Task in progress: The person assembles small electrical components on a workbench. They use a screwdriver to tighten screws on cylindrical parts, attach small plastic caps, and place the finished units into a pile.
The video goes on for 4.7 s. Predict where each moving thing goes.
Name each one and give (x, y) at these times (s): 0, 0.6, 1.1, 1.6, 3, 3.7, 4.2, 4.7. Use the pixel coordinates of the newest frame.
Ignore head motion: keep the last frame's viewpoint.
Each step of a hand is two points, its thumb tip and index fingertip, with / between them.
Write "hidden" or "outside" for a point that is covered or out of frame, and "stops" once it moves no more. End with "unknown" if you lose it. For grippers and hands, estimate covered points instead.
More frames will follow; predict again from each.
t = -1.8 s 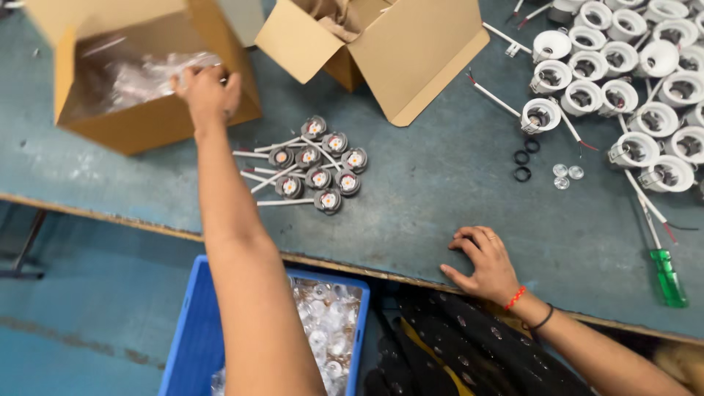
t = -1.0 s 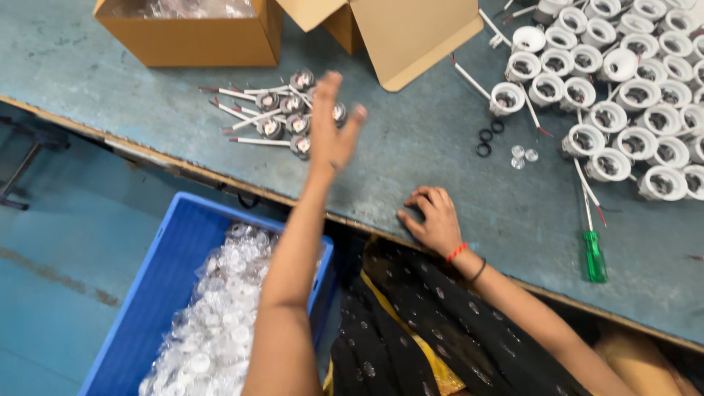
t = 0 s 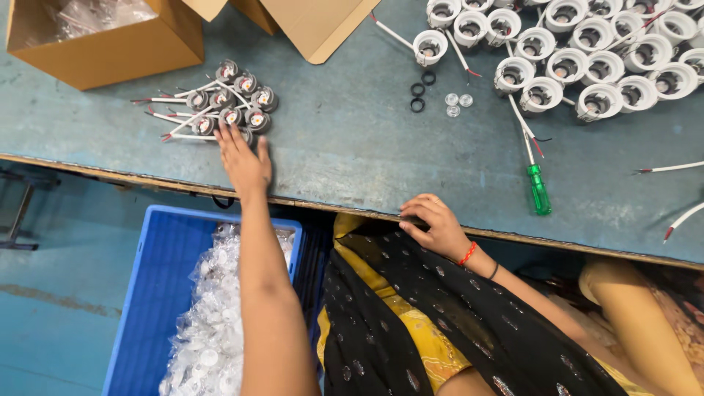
grey cylindrical LED module with white wire: (243, 136) (349, 171) (380, 167) (391, 149) (415, 171) stops
small clear plastic lens cap: (453, 111) (453, 111) (440, 112) (443, 169) (436, 166) stops
green-handled screwdriver: (536, 178) (536, 178) (536, 178) (536, 178) (517, 169) (486, 166) (479, 164) (476, 165)
left hand: (263, 136)/(230, 123) (361, 180)/(338, 153) (374, 181)/(365, 154) (392, 172)/(382, 145) (411, 189)/(409, 158) stops
right hand: (402, 224)/(404, 215) (440, 182)/(442, 175) (436, 127)/(441, 111) (440, 178)/(448, 174) (526, 168)/(540, 155) (484, 165)/(526, 150) (480, 161)/(517, 145) (477, 162)/(514, 144)

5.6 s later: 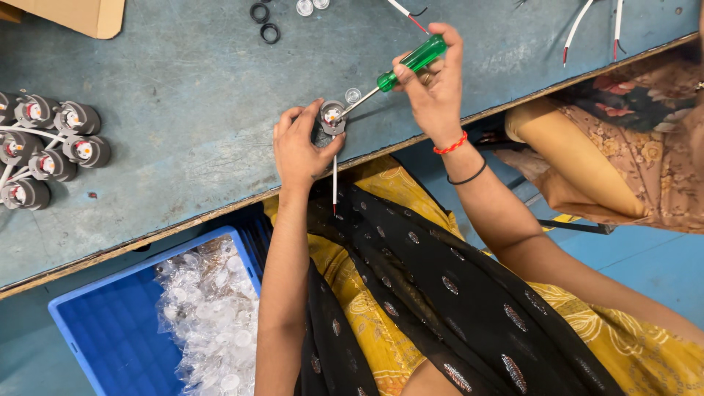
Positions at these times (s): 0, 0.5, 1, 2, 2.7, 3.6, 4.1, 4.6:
green-handled screwdriver: (398, 74) (397, 68) (391, 62) (351, 100) (344, 56) (318, 54) (309, 55) (301, 49)
right hand: (398, 65)/(432, 27) (397, 59)/(429, 20) (387, 49)/(417, 13) (338, 114)/(347, 80) (346, 68)/(324, 19) (305, 52)/(291, 35) (291, 46)/(275, 24) (276, 39)/(269, 34)

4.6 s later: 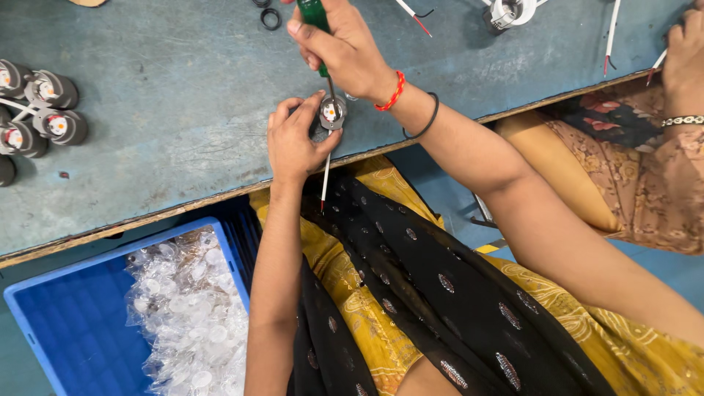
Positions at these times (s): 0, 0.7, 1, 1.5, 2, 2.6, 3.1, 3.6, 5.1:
green-handled screwdriver: (318, 38) (309, 20) (299, 18) (295, 21) (304, 42) (314, 68) (348, 50) (333, 55) (332, 39)
right hand: (294, 25)/(286, 20) (288, 14)/(302, 31) (278, 16)/(284, 13) (273, 20)/(283, 14) unknown

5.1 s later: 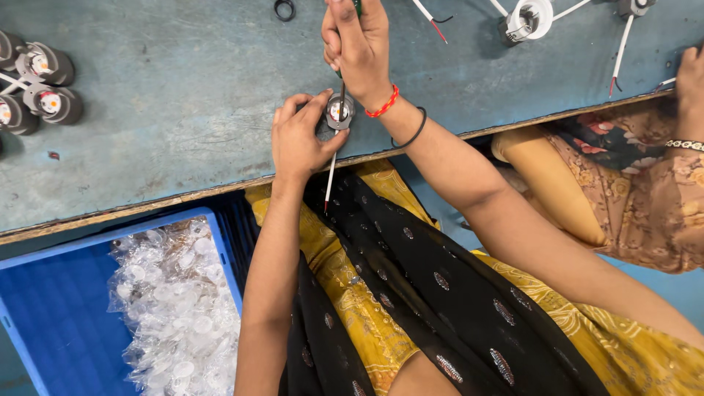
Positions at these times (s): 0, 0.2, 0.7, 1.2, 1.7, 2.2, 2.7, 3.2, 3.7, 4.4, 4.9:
grey cylindrical LED module with white wire: (340, 111) (338, 112) (337, 111) (336, 112) (334, 121) (334, 122) (334, 123) (336, 124) (335, 125) (330, 130) (327, 136)
green-handled screwdriver: (350, 38) (345, 22) (361, 39) (346, 38) (326, 55) (323, 55) (319, 55) (307, 46) (319, 44) (307, 44) (279, 70)
left hand: (344, 132)/(330, 91) (343, 131)/(329, 90) (342, 132)/(328, 91) (342, 132)/(328, 92) (343, 131)/(327, 97) (343, 133)/(326, 97) (343, 132)/(327, 102) (344, 132)/(329, 113) (345, 132)/(328, 112) (346, 131)/(329, 114) (344, 128)/(326, 101)
right hand: outside/(329, 6) (334, 8)/(326, 13) (356, 11)/(342, 16) (331, 32)/(323, 33) (307, 49)/(304, 52) (304, 50)/(302, 51) (298, 50)/(297, 51) (287, 41)/(283, 40) (295, 37)/(295, 32) (280, 43)/(285, 30) (249, 74)/(257, 48)

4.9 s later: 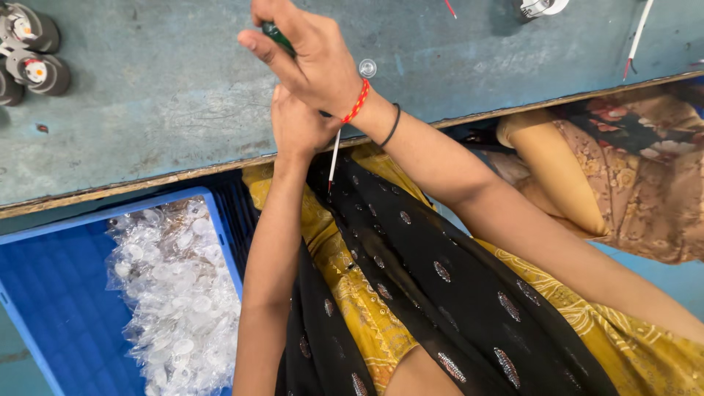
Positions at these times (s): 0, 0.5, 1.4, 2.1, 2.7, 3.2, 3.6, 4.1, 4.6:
grey cylindrical LED module with white wire: (330, 114) (344, 85) (323, 61) (323, 61) (331, 91) (342, 98) (344, 100) stops
green-handled screwdriver: (279, 40) (462, 32) (453, 45) (453, 45) (453, 45) (454, 66) (503, 65) (494, 15) (431, 36)
left hand: (348, 106)/(329, 77) (351, 113)/(333, 66) (293, 302)/(287, 305) (330, 216)/(321, 189) (335, 104)/(354, 52) (345, 109)/(350, 58) (346, 108)/(356, 60) stops
right hand: (246, 43)/(255, 15) (522, 8)/(519, 6) (455, 47)/(493, 28) (447, 68)/(454, 57) (385, 51)/(387, 36) (450, 78)/(461, 48) (520, 67)/(555, 36) (474, 20)/outside (412, 46)/outside

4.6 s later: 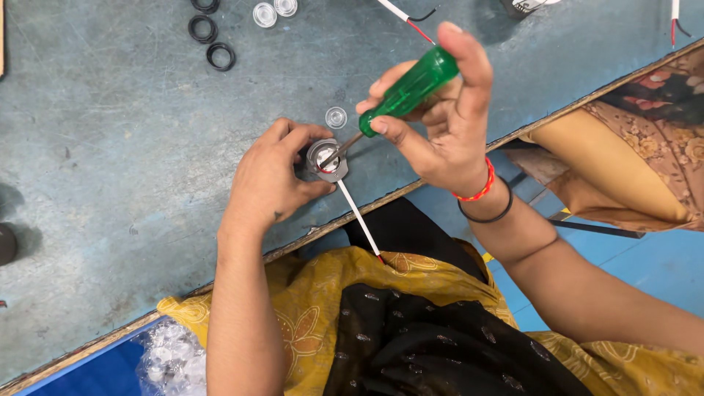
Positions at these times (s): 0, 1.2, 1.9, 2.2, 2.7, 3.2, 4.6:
green-handled screwdriver: (396, 100) (377, 113) (399, 110) (395, 110) (391, 116) (399, 110) (397, 115)
right hand: (376, 125)/(444, 34) (366, 136)/(397, 66) (387, 128)/(434, 46) (382, 127)/(427, 46) (375, 136)/(410, 72) (383, 129)/(425, 58) (381, 134)/(422, 65)

